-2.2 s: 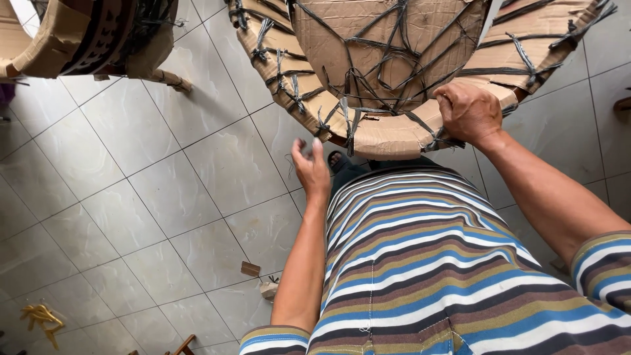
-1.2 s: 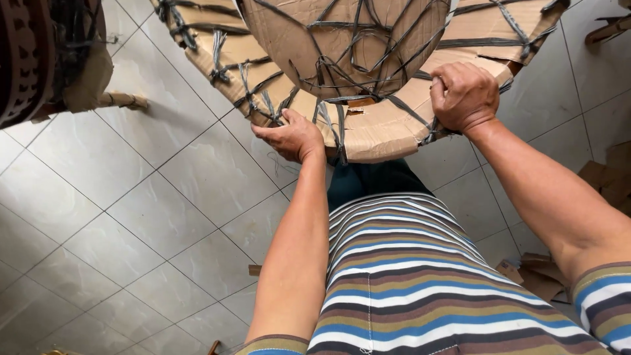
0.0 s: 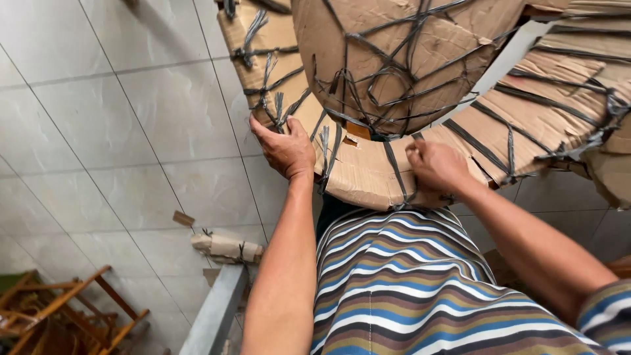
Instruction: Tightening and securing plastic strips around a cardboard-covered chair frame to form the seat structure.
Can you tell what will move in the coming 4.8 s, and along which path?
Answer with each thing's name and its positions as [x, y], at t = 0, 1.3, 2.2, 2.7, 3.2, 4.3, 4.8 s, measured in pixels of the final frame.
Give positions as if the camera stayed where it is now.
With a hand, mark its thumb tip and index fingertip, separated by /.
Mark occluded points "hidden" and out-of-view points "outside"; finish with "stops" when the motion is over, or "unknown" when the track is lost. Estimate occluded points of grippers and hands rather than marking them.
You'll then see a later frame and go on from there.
cardboard-wrapped chair: [404, 99] [421, 73] [421, 90] stops
dark grey plastic strip: hidden [519, 80] [365, 198] [382, 188] [362, 230] [413, 99] [393, 131]
left hand: [290, 121]/[251, 117] [304, 134]/[259, 131] [235, 191]/[254, 194] [222, 202]/[238, 194] [359, 228]/[355, 220] [366, 198]/[370, 201] [394, 190]/[398, 195]
right hand: [408, 155]/[407, 151] [524, 161]/[480, 122] [470, 172]/[468, 162] [527, 156]/[534, 145] [390, 234]/[390, 202] [429, 92]/[426, 98] [404, 134]/[401, 134]

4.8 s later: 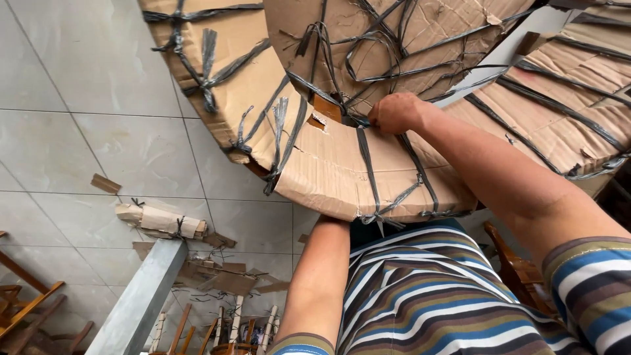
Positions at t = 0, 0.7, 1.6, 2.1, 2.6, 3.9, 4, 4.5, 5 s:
dark grey plastic strip: [365, 120] [387, 146] [390, 231] [389, 236] [369, 221] [376, 210] [375, 210] [389, 216] [385, 219]
left hand: [357, 190]/[361, 196] [358, 241]/[354, 240] [400, 250]/[399, 241] [400, 232]/[400, 229] [373, 224]/[377, 225] [395, 229]/[390, 234] [394, 232]/[391, 232] [391, 252]/[394, 252] [399, 219]/[394, 213]
right hand: [377, 126]/[374, 125] [421, 136]/[431, 145] [408, 229]/[416, 226] [403, 253]/[404, 244] [395, 238]/[386, 228] [388, 225]/[385, 216] [388, 228]/[389, 218] [407, 193]/[408, 184] [402, 237]/[396, 230]

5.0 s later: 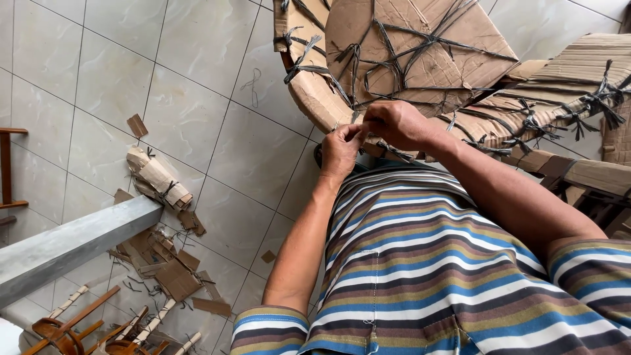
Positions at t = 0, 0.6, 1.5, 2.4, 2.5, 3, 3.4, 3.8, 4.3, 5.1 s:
left hand: [368, 129]/[366, 127] [352, 123]/[353, 126] [354, 137]/[343, 114] [360, 133]/[357, 130] [361, 133]/[356, 132] [352, 137]/[351, 139] [327, 197]/[324, 196] [289, 230]/[291, 220] [316, 94]/[295, 90] [314, 89]/[293, 97]
right hand: [367, 123]/[364, 120] [359, 130]/[359, 126] [360, 133]/[358, 129] [360, 130]/[362, 134] [359, 130]/[361, 134] [368, 122]/[373, 122] [414, 131]/[414, 128] [383, 144]/[387, 133] [391, 123]/[394, 118] [382, 91]/[380, 87]

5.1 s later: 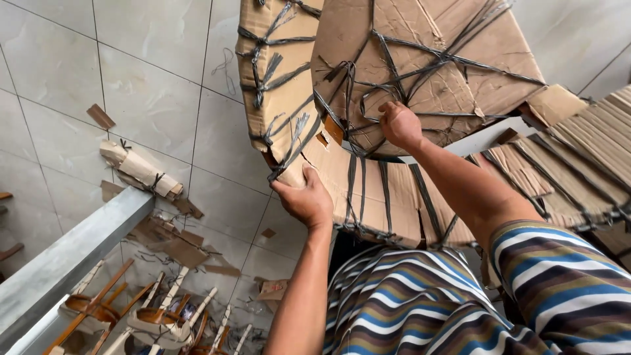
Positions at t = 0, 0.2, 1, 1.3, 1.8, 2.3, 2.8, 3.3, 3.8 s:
dark grey plastic strip: [377, 104] [375, 98] [363, 102] [375, 136] [381, 89] [389, 76] [526, 201] [349, 313] [393, 335]
left hand: [306, 168]/[282, 175] [306, 168]/[282, 177] [305, 170]/[282, 179] [306, 168]/[282, 175] [306, 166]/[289, 177] [308, 166]/[291, 174] [307, 169]/[290, 173] [347, 306]/[356, 274] [351, 275]/[347, 268]
right hand: [382, 120]/[380, 113] [363, 112]/[373, 109] [329, 139]/[330, 136] [376, 135]/[372, 124] [381, 95]/[385, 79] [396, 75]/[396, 73] [501, 158]/[510, 158] [337, 286]/[340, 281] [427, 311]/[436, 307]

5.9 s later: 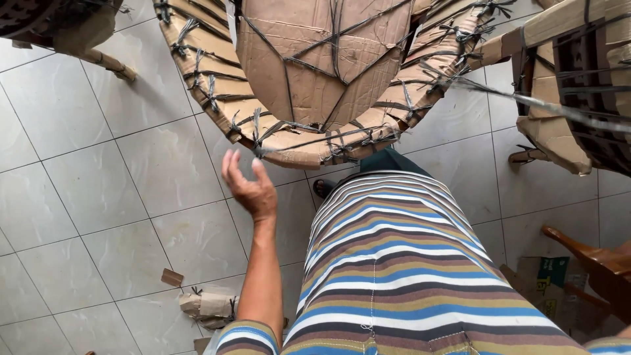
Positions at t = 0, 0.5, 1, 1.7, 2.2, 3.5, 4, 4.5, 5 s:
dark grey plastic strip: hidden [500, 163] [509, 208] [374, 107] [371, 88] [440, 93] [439, 87] [437, 98] [433, 87]
left hand: [254, 162]/[238, 151] [338, 139]/[336, 140] [328, 117]/[320, 108] [377, 107]/[376, 114] [361, 75]/[361, 76] [438, 108]/[444, 108] [439, 91]/[428, 108] [431, 95]/[422, 106] [438, 81]/[423, 98]

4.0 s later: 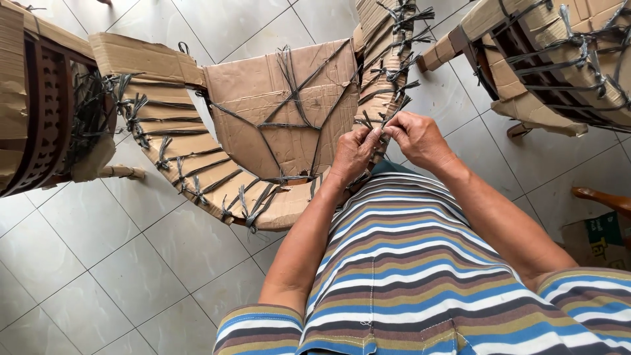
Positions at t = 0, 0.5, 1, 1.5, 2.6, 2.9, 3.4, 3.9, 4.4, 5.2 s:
dark grey plastic strip: [380, 124] [387, 129] [376, 124] [374, 120] [377, 139] [394, 143] [382, 128] [379, 127] [377, 122] [382, 126]
left hand: [380, 128]/[380, 144] [380, 129]/[377, 139] [378, 119]/[372, 135] [370, 114]/[370, 128] [356, 147]/[348, 152] [370, 135]/[371, 144] [387, 140]/[387, 134] [384, 137]/[384, 132] [377, 134]/[367, 120] [372, 138]/[368, 123]
right hand: [386, 128]/[386, 129] [414, 132]/[410, 120] [377, 137]/[383, 123] [380, 139]/[376, 136] [403, 138]/[403, 142] [420, 146]/[422, 153] [384, 127]/[385, 133] [387, 129]/[379, 131] [380, 131]/[382, 125] [380, 136]/[379, 137]

